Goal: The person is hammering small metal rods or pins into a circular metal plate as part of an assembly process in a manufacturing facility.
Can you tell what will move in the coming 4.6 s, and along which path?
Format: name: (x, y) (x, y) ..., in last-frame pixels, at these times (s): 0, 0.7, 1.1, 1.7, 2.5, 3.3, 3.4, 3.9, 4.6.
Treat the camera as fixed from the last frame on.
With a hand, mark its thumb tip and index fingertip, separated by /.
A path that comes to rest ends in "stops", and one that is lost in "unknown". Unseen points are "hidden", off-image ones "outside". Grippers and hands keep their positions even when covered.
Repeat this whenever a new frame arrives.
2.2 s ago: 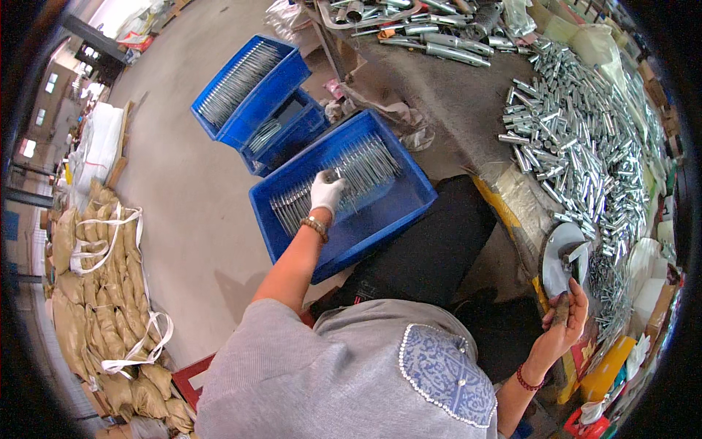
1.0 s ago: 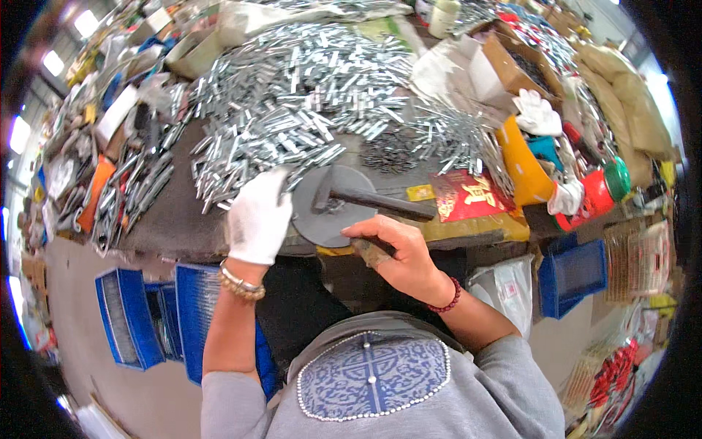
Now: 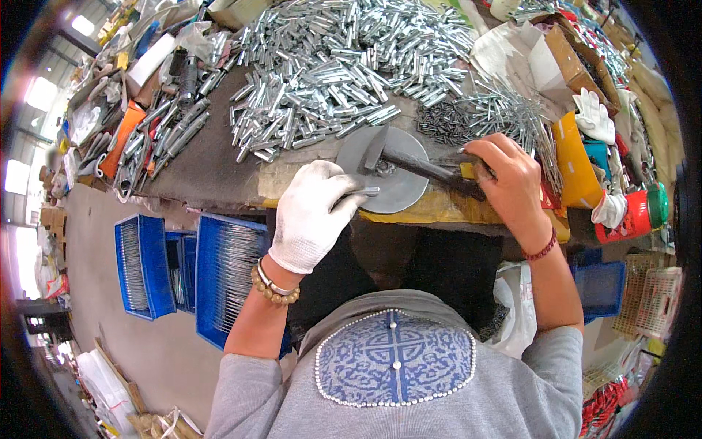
dark-handled hammer: (415, 166) (415, 166) (415, 166) (415, 166) (415, 166) (415, 166) (415, 166) (415, 162) (399, 189)
thin metal rod: (465, 150) (386, 193) (383, 195) (399, 195) (402, 194) (403, 192) (403, 192) (404, 191) hidden
right hand: (477, 167)/(468, 153) (410, 202)/(402, 191) (405, 201)/(399, 195) (473, 158)/(463, 140) (438, 173)/(427, 153) (402, 201)/(365, 165) (401, 200)/(358, 166) (447, 195)/(429, 151) (448, 213)/(413, 183)

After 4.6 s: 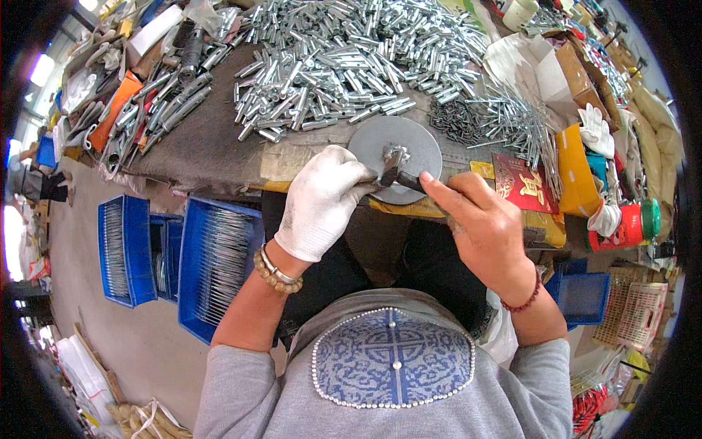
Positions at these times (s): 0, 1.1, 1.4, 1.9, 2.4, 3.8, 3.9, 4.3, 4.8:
dark-handled hammer: (411, 181) (438, 134) stops
silver metal socket: (375, 182) (374, 182) (365, 189) (233, 237) hidden hidden hidden hidden hidden
thin metal rod: hidden (394, 219) (381, 229) (262, 254) hidden hidden hidden hidden hidden
left hand: (366, 191)/(367, 180) (356, 202)/(349, 177) (365, 209)/(344, 173) (242, 242)/(228, 234) (216, 249)/(210, 251) (267, 242)/(266, 245) (266, 242)/(264, 244) (271, 245)/(271, 247) (230, 256)/(228, 233)
right hand: (458, 208)/(430, 175) (406, 247)/(403, 228) (390, 264)/(381, 242) (449, 178)/(445, 139) (460, 164)/(457, 132) (425, 163)/(417, 143) (426, 161)/(417, 140) (439, 161)/(430, 143) (341, 226)/(301, 200)

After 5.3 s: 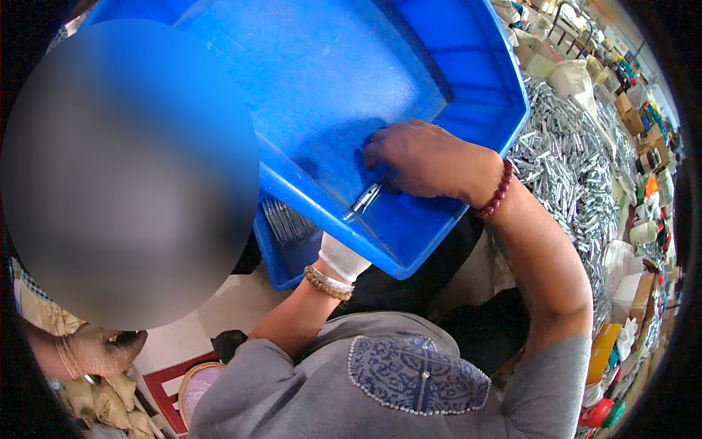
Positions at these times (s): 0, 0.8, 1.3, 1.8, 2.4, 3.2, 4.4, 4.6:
silver metal socket: (366, 199) (412, 214) (495, 212) (476, 252) (395, 227) (298, 198) hidden hidden
right hand: (394, 176)/(374, 163) (437, 208)/(427, 190) (502, 221)/(500, 197) (490, 265)/(493, 248) (429, 160)/(390, 148) (449, 201)/(420, 193) (392, 202)/(350, 208) (359, 196)/(318, 203)

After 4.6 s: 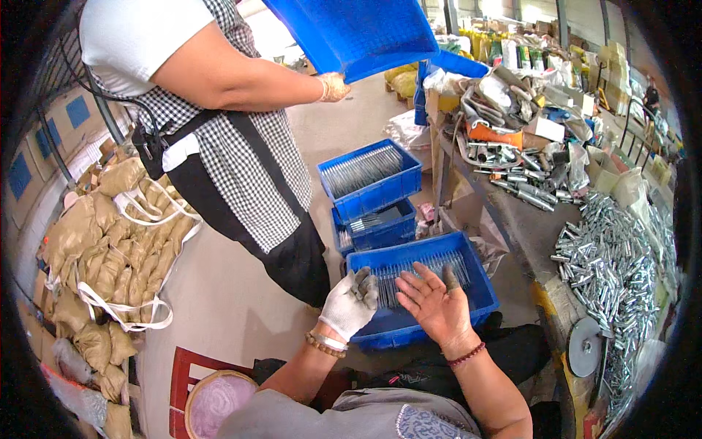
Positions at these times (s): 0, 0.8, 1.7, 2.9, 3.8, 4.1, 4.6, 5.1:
silver metal socket: hidden (543, 262) (497, 243) hidden hidden hidden hidden hidden
thin metal rod: hidden hidden (458, 228) (541, 422) hidden hidden hidden hidden
left hand: (354, 271)/(366, 270) (446, 247)/(463, 248) (449, 234)/(471, 222) (388, 375)/(386, 372) (379, 381)/(381, 373) (395, 383)/(392, 380) (392, 382)/(391, 383) (401, 383)/(399, 383)
right hand: (449, 266)/(417, 264) (543, 275)/(547, 265) (495, 275)/(499, 246) (547, 417)/(541, 419) outside outside outside (498, 432)/(494, 428)

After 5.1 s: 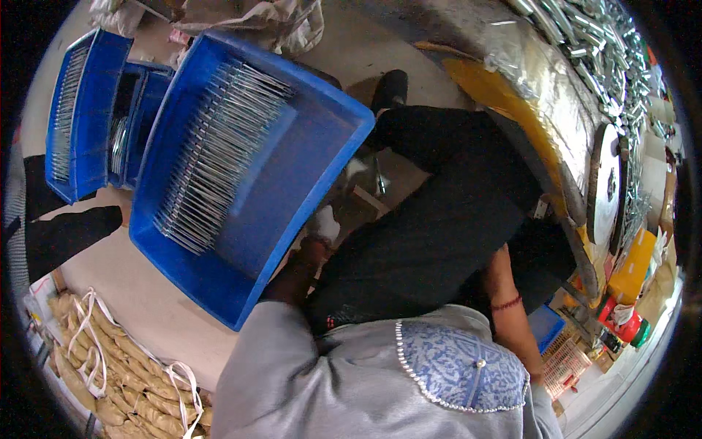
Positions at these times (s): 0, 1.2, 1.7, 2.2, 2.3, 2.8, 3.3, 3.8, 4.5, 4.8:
thin metal rod: hidden hidden hidden (523, 258) (519, 262) (540, 255) (568, 267) hidden hidden hidden
thin metal rod: hidden hidden (332, 242) (508, 269) (506, 276) (523, 271) (554, 273) hidden hidden hidden
left hand: (331, 216)/(330, 216) (273, 309)/(264, 298) (346, 283)/(342, 266) (485, 288)/(493, 272) (483, 293)/(493, 278) (482, 281)/(507, 255) (518, 276)/(521, 232) (605, 60)/(572, 36) (557, 52)/(554, 25) (547, 53)/(546, 28)
right hand: (483, 235)/(473, 224) (369, 82)/(361, 73) (435, 139)/(435, 123) (491, 275)/(484, 265) (488, 278)/(478, 268) (513, 271)/(494, 274) (545, 281)/(537, 256) (665, 186)/(634, 178) unknown

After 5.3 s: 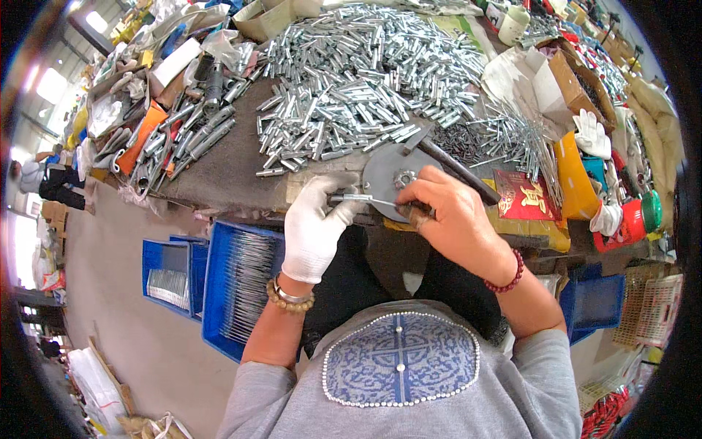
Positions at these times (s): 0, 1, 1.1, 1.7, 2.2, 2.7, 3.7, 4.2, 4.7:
thin metal rod: (384, 202) (399, 198) (396, 200) (395, 189) (408, 206) (382, 193) (382, 197) (394, 195) hidden
thin metal rod: hidden hidden hidden hidden hidden (308, 176) (336, 180) (337, 180) hidden
silver metal socket: (349, 198) (358, 200) (357, 203) (361, 199) (378, 208) (354, 200) (361, 202) stops
left hand: (359, 201)/(353, 185) (350, 208)/(350, 199) (351, 209)/(350, 200) (358, 208)/(352, 201) (373, 225)/(369, 203) (336, 190)/(338, 182) (356, 193)/(351, 188) (358, 195)/(353, 188) (363, 215)/(360, 195)
right hand: (415, 211)/(403, 199) (504, 165)/(497, 155) (505, 164)/(500, 155) (449, 197)/(441, 185) (406, 216)/(397, 199) (414, 204)/(398, 185) (415, 196)/(400, 190) (440, 195)/(427, 172) (386, 209)/(380, 186)

